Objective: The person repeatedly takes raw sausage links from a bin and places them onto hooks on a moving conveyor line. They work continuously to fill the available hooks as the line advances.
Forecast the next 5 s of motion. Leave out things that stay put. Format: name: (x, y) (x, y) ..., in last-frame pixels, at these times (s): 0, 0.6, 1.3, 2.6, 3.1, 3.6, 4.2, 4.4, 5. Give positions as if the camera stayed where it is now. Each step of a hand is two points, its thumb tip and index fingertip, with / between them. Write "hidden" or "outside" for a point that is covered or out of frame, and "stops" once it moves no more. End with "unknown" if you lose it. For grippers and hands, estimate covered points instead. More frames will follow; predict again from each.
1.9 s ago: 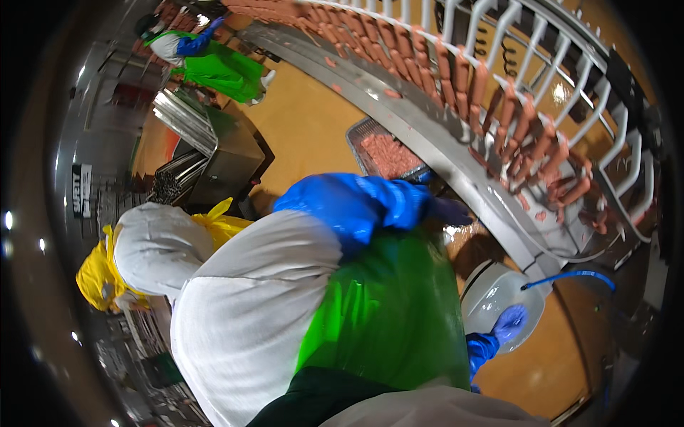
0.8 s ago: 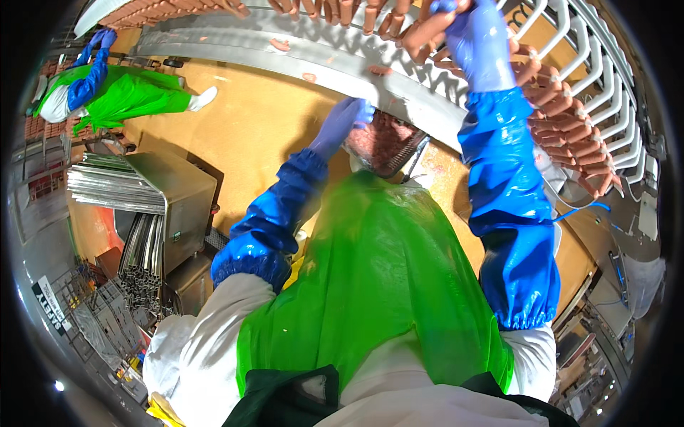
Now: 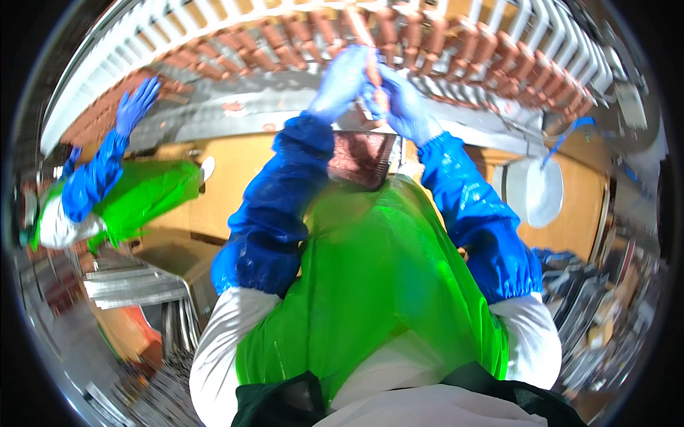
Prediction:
linked raw sausage strand: (371, 66) (331, 42) (310, 26) (524, 93) (541, 82) (526, 78) (556, 86) (545, 100) (557, 89)
left hand: (366, 52)/(375, 59) (341, 48)/(354, 44) (308, 9)/(319, 14) (537, 119)/(529, 125) (546, 100)/(543, 85) (470, 116)/(466, 115) (555, 112)/(547, 112) (532, 105)/(526, 102) (527, 103)/(519, 96)
right hand: (381, 66)/(365, 77) (356, 76)/(362, 63) (372, 42)/(364, 49) (538, 108)/(534, 100) (540, 92)/(525, 87) (517, 88)/(516, 99) (548, 100)/(537, 96) (545, 101)/(533, 94) (532, 101)/(530, 100)

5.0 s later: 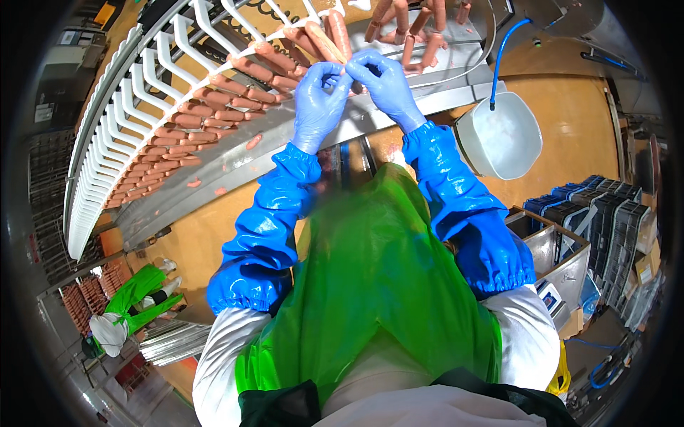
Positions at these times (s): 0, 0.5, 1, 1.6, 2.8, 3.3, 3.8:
linked raw sausage strand: (331, 45) (263, 68) stops
linked raw sausage strand: (415, 30) (393, 23) (362, 38) (383, 33) (349, 42) (331, 53) (305, 67)
left hand: (348, 76)/(339, 73) (382, 22)/(365, 10) (359, 43)/(360, 56) (380, 25)/(371, 17) (354, 55)/(359, 57) (344, 64)/(339, 63) (312, 77)/(317, 83)
right hand: (350, 69)/(351, 68) (402, 20)/(404, 13) (369, 33)/(356, 23) (384, 59)/(385, 52) (345, 49)/(336, 50) (355, 78)/(355, 80) (424, 59)/(423, 61)

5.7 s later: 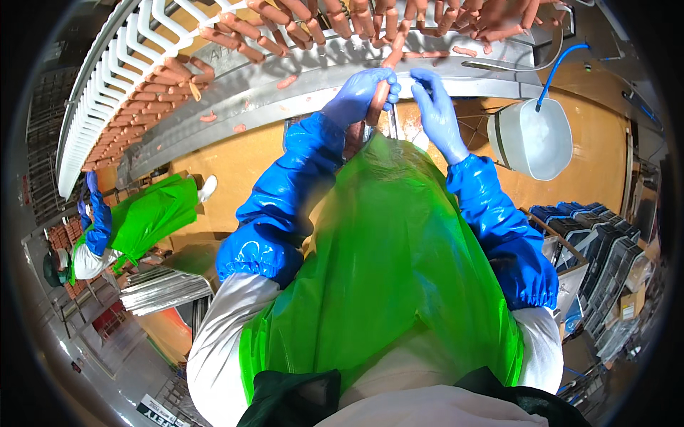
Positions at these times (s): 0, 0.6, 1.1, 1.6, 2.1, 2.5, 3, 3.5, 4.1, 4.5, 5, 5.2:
linked raw sausage strand: (385, 83) (365, 53) (414, 44) (372, 30) (362, 22) (329, 27) (168, 84) stops
short bunch of sausage links: hidden hidden hidden hidden hidden hidden (378, 46) (346, 30) (339, 26) (343, 19) (344, 10) (311, 42)
left hand: (389, 77)/(397, 86) (368, 95)/(366, 98) (427, 74)/(431, 60) (369, 52)/(370, 53) (352, 42)/(364, 32) (314, 47)/(309, 47) (372, 89)/(369, 70) (354, 50)/(353, 52) (340, 54)/(353, 60) (327, 80)/(330, 81) (323, 46)/(332, 41) (321, 67)/(324, 63)
right hand: (408, 90)/(404, 85) (379, 75)/(376, 89) (425, 69)/(426, 79) (375, 50)/(383, 53) (358, 36)/(357, 49) (366, 25)/(380, 8) (383, 65)/(376, 73) (374, 36)/(355, 44) (350, 51)/(339, 54) (363, 35)/(360, 49) (373, 31)/(375, 30) (327, 56)/(325, 55)

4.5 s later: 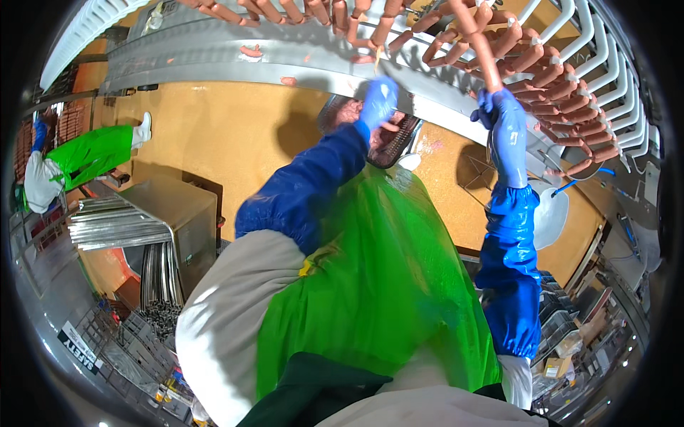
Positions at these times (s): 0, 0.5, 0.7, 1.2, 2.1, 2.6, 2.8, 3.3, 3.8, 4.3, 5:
short bunch of sausage links: (486, 62) (450, 39) (413, 54) (456, 79) (434, 61) (425, 68) (441, 20) (381, 141) (538, 340) (526, 358) (539, 357)
long linked raw sausage strand: hidden hidden hidden (521, 71) (521, 71) (521, 71) (521, 71) (521, 71) outside (390, 7) outside
left hand: (392, 84)/(393, 86) (419, 56)/(430, 55) (421, 82)/(422, 78) (413, 108)/(409, 103) (411, 86)/(404, 83) (398, 5)/(405, 14) (426, 21)/(429, 19) (431, 136)/(459, 114) outside outside outside
right hand: (496, 90)/(484, 100) (488, 81)/(487, 78) (433, 76)/(428, 70) (428, 84)/(412, 75) (417, 76)/(412, 71) (488, 20)/(461, 23) unknown

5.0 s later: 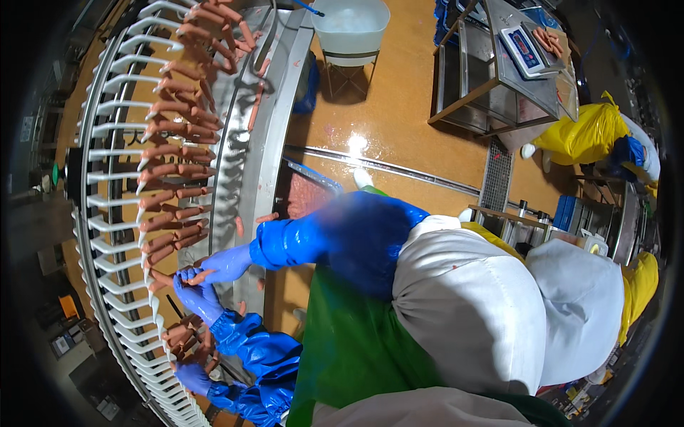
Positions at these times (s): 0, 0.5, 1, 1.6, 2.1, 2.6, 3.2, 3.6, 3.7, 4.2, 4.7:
long linked raw sausage strand: (180, 279) (183, 280) (194, 260) (211, 230) (222, 294) (223, 305) (203, 327) (214, 312) (221, 350) (203, 316) (176, 311)
left hand: (175, 270)/(183, 278) (179, 276)/(184, 280) (178, 267)/(179, 261) (198, 283)/(196, 278) (229, 300)/(233, 291) (239, 306)/(248, 298) (224, 309)/(222, 311) (203, 363)/(198, 365) (222, 354)/(226, 358) (245, 314)/(239, 309) (172, 316)/(177, 309)
right hand: (204, 284)/(190, 280) (210, 285)/(220, 284) (210, 247)/(222, 249) (219, 227)/(226, 231) (224, 297)/(226, 296) (229, 310)/(237, 313) (186, 342)/(185, 328) (191, 360)/(197, 356) (220, 363)/(224, 352) (181, 322)/(178, 317) (184, 315)/(188, 313)

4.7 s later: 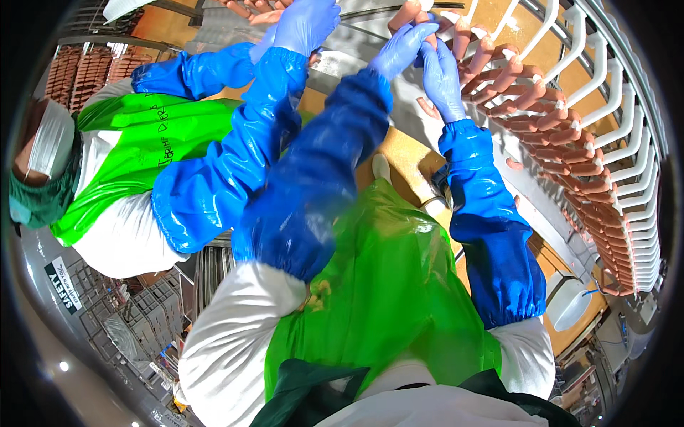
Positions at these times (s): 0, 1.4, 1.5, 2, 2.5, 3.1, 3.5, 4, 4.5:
long linked raw sausage strand: (417, 19) (362, 33) (380, 36) stops
linked raw sausage strand: hidden (576, 203) (576, 203) (577, 200) (573, 205) (520, 198) (532, 216) (548, 288) (550, 265)
left hand: (435, 28)/(439, 39) (439, 96)/(450, 96) (520, 196)/(530, 171) (557, 211)/(561, 197) (588, 195)/(585, 194) (504, 202)/(497, 205) (466, 244)/(456, 249) (535, 272)/(542, 266) (537, 251)/(532, 245)
right hand: (425, 45)/(417, 43) (435, 117)/(437, 120) (542, 184)/(555, 189) (561, 210)/(559, 198) (566, 183)/(567, 172) (516, 198)/(518, 186) (541, 184)/(546, 182) (557, 274)/(553, 265) (556, 258)/(552, 256)

